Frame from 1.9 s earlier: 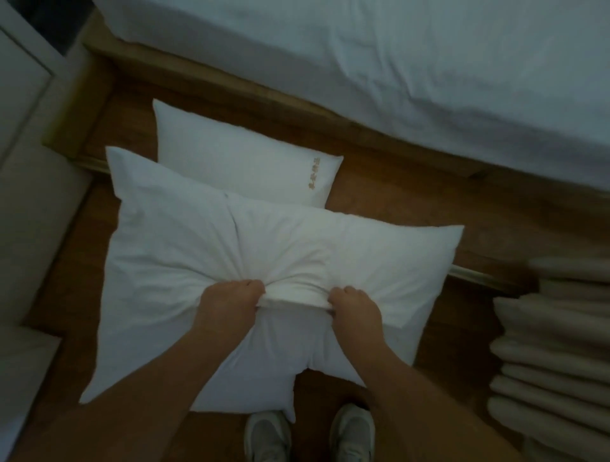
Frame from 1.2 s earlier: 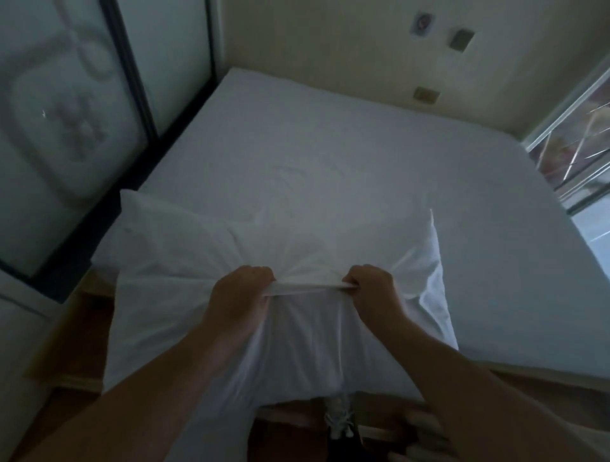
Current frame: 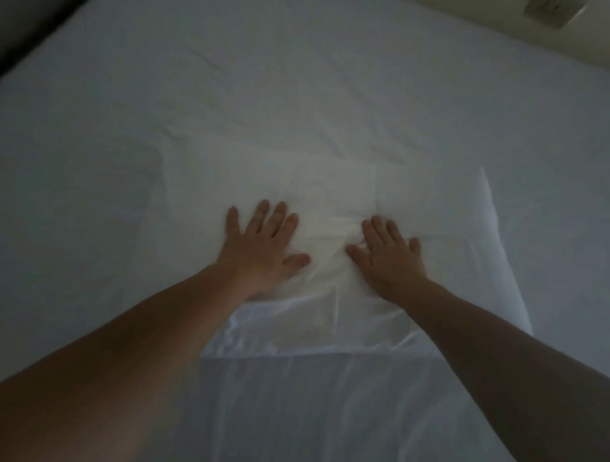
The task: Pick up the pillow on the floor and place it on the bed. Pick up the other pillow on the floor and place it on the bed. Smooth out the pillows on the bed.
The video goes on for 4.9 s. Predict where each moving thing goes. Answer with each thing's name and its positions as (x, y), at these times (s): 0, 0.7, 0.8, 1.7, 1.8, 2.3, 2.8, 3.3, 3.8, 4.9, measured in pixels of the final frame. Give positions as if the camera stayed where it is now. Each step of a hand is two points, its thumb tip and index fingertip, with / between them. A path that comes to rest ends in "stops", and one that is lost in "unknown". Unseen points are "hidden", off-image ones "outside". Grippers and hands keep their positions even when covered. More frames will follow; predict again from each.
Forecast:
white pillow with logo: (329, 248) (147, 353) stops
left hand: (306, 252)/(294, 210) outside outside outside outside outside outside outside outside outside
right hand: (352, 245)/(366, 220) outside outside outside outside outside outside outside outside (27, 191)/(48, 193)

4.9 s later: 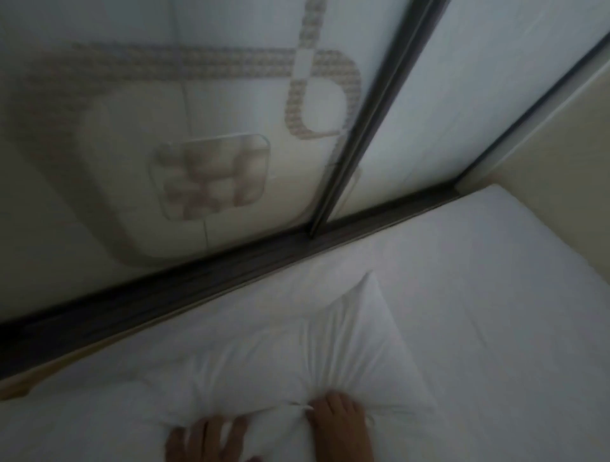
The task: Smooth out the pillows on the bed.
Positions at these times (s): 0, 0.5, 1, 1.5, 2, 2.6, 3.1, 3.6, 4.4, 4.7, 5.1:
white pillow with logo: (272, 424) (274, 450) (312, 430) (498, 283) (446, 309) (443, 307) (451, 306) (515, 267) (484, 254) (486, 257) (510, 250)
left hand: (245, 419)/(236, 409) (279, 425)/(244, 428) (314, 412)/(281, 401) (535, 259)/(503, 266) (488, 306)/(457, 278) (472, 305)/(444, 279) (471, 304)/(460, 297) (535, 243)/(526, 249) (516, 265)/(487, 229) (500, 250)/(489, 241) (550, 226)/(536, 235)
right hand: (312, 419)/(319, 423) (315, 394)/(328, 407) (377, 359)/(394, 382) (555, 229)/(564, 247) (487, 275)/(495, 280) (485, 278)/(491, 280) (496, 290)/(497, 275) (563, 233)/(557, 228) (523, 229)/(529, 225) (544, 233)/(538, 235) (591, 215)/(587, 214)

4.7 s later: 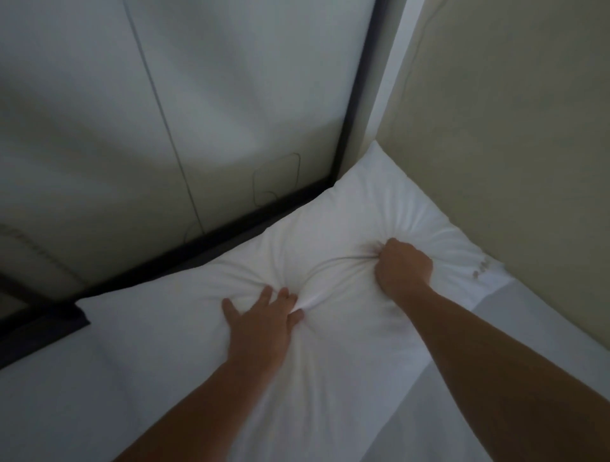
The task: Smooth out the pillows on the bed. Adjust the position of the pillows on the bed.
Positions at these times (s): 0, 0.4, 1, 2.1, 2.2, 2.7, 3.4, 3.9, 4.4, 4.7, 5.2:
white pillow with logo: (319, 305) (324, 299) (303, 317) stops
left hand: (299, 305)/(295, 286) (327, 263)/(312, 283) (276, 335)/(229, 282) (268, 338)/(235, 294) (302, 379)/(276, 328) outside outside unknown
right hand: (391, 253)/(388, 255) (441, 216)/(439, 213) (360, 260)/(374, 236) (389, 264)/(411, 241) (336, 295)/(349, 256) (230, 296)/(249, 258) outside outside unknown

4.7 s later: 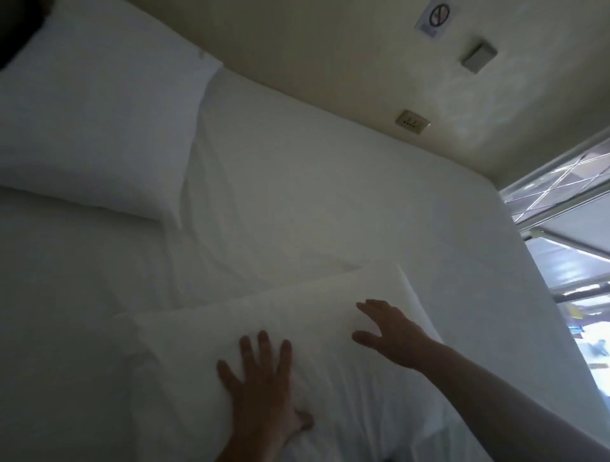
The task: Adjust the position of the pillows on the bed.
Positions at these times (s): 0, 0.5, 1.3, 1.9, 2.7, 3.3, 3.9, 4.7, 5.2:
white pillow with logo: (305, 367) (323, 389) (132, 446) outside outside outside outside outside outside
left hand: (316, 411)/(285, 335) (294, 376)/(281, 349) outside outside outside outside outside unknown
right hand: (354, 332)/(359, 300) (332, 378)/(332, 341) (159, 344)/(146, 326) outside (37, 227)/(45, 226) (42, 239)/(50, 240) (25, 251)/(39, 260) outside outside

